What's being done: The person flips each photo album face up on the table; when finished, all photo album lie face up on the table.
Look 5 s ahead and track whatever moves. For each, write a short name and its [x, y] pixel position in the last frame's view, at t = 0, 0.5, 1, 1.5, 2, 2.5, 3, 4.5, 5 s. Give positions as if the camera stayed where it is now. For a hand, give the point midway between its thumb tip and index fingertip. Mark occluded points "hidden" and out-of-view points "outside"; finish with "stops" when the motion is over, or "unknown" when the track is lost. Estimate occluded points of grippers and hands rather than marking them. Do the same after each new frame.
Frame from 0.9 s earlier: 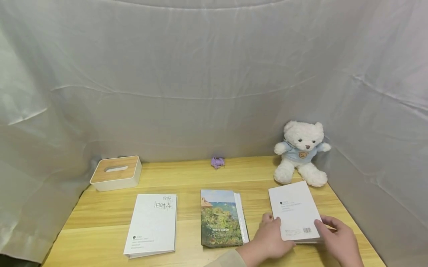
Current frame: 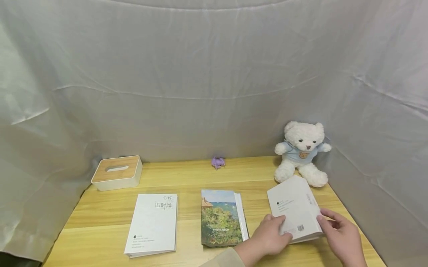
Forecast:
white photo album: [296, 209] [295, 208] [295, 206] [294, 206] [293, 206] [289, 206] [283, 204] [289, 212] [290, 215]
left hand: [290, 225] [293, 225] [300, 216] [298, 212] [298, 212] [297, 212] [292, 208] [287, 218] [283, 223]
right hand: [321, 213] [319, 213] [314, 211] [309, 211] [308, 211] [304, 214] [296, 218] [301, 224] [301, 227]

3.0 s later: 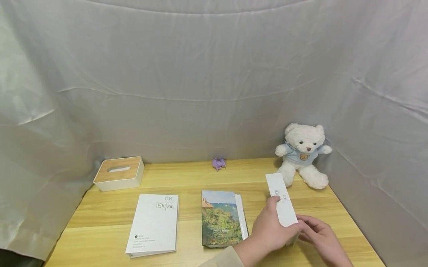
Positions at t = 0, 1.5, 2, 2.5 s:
white photo album: [283, 205] [289, 214] [290, 216] [292, 217]
left hand: [292, 209] [287, 219] [283, 224] [281, 225]
right hand: [296, 219] [301, 225] [301, 229] [301, 229]

